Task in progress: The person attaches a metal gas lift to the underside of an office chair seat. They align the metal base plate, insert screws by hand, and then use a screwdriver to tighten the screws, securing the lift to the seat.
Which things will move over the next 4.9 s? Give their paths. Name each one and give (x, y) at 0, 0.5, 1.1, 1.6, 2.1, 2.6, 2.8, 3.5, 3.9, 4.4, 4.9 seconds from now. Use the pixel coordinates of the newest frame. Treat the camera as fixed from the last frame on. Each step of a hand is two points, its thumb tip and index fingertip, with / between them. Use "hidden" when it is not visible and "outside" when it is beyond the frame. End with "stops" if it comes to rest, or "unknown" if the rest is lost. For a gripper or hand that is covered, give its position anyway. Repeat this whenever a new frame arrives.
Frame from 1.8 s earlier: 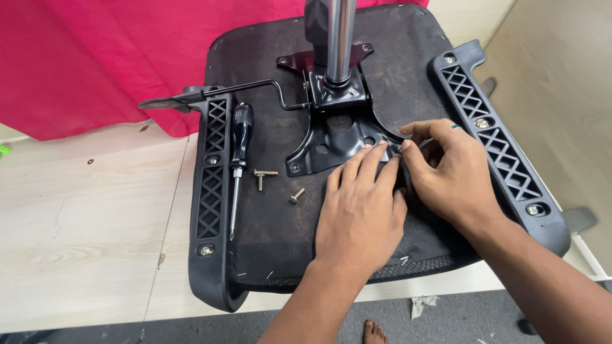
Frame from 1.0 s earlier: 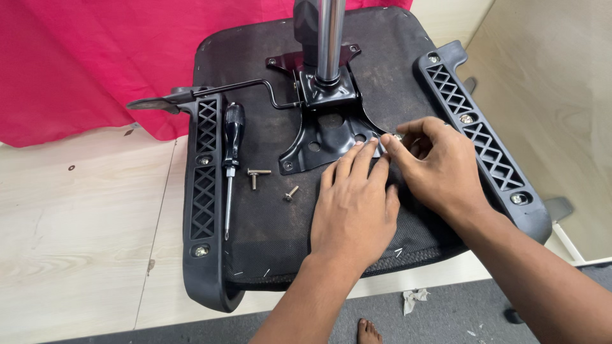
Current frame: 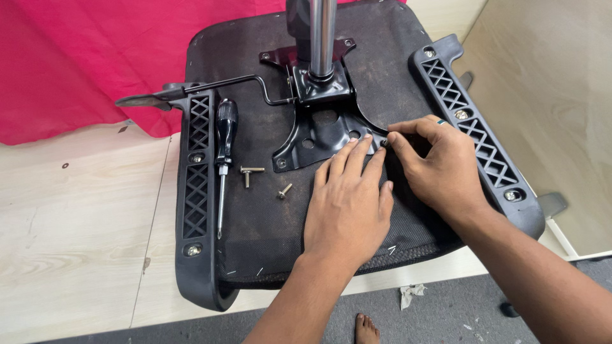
right hand: (391, 136)/(392, 128) (391, 138)/(391, 128) (384, 139)/(401, 128) (392, 138)/(397, 134) (389, 143)/(405, 147) (394, 137)/(415, 128) (394, 138)/(397, 134) (396, 136)/(402, 131) (389, 139)/(404, 124) (391, 137)/(400, 136) (386, 133)/(411, 139)

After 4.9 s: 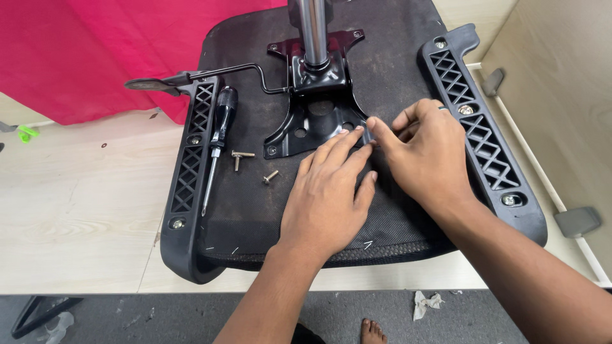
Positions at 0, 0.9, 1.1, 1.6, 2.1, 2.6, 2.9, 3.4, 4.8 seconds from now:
right hand: (373, 124)/(400, 130) (385, 132)/(393, 123) (373, 131)/(400, 139) (385, 132)/(393, 122) (384, 130)/(385, 126) (379, 128)/(392, 133) (378, 132)/(391, 134) (376, 128)/(394, 122) (377, 129)/(392, 130)

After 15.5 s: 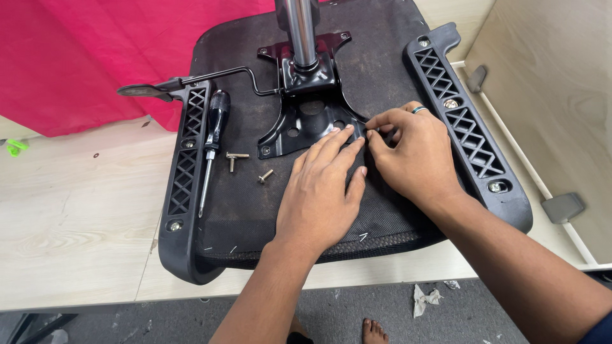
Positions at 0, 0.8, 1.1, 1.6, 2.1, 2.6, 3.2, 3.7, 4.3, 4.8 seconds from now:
silver screw: (265, 176) (265, 176) (265, 176) (282, 168) (300, 161) (305, 157) (311, 154) (304, 152) hidden hidden
left hand: (362, 170)/(358, 142) (363, 170)/(359, 141) (358, 167)/(356, 139) (284, 179)/(274, 150) (300, 163)/(302, 157) (303, 160)/(306, 152) (314, 155)/(315, 153) (301, 141)/(306, 153) (280, 117)/(286, 119) (275, 101)/(281, 104)
right hand: (373, 135)/(373, 128) (373, 130)/(377, 126) (370, 130)/(383, 135) (372, 132)/(376, 129) (373, 134)/(377, 133) (370, 136)/(382, 138) (371, 134)/(378, 136) (370, 135)/(382, 140) (375, 137)/(376, 133) (368, 131)/(375, 131)

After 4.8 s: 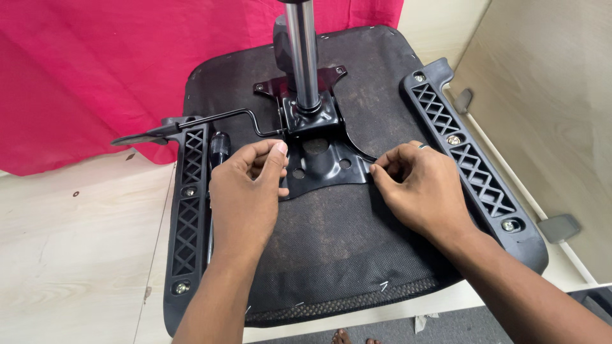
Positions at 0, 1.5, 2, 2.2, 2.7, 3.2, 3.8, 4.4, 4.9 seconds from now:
left hand: (282, 145)/(286, 146) (253, 70)/(252, 80) (257, 77)/(253, 81) (257, 77)/(254, 79) (258, 78)/(257, 80) (255, 83)/(257, 76) (259, 81)/(261, 76) (261, 80)/(262, 72) (268, 80)/(257, 68)
right hand: (375, 168)/(381, 167) (352, 97)/(356, 99) (351, 99)/(352, 102) stops

